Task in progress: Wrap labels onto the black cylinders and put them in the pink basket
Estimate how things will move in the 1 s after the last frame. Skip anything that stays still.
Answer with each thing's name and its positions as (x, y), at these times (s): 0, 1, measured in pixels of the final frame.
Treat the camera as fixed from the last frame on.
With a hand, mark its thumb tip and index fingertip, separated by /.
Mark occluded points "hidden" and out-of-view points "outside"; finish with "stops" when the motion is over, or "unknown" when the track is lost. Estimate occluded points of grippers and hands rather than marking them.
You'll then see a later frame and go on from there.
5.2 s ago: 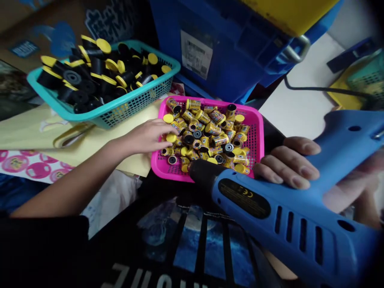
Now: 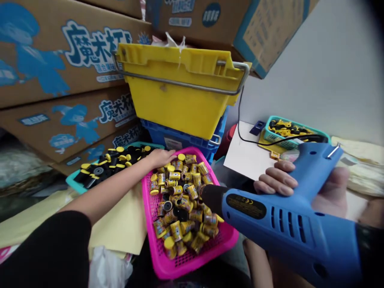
blue heat gun: (285, 220) (276, 211)
left hand: (177, 158)/(175, 154) (197, 174)/(200, 165)
right hand: (348, 172)/(293, 168) (292, 175)/(266, 175)

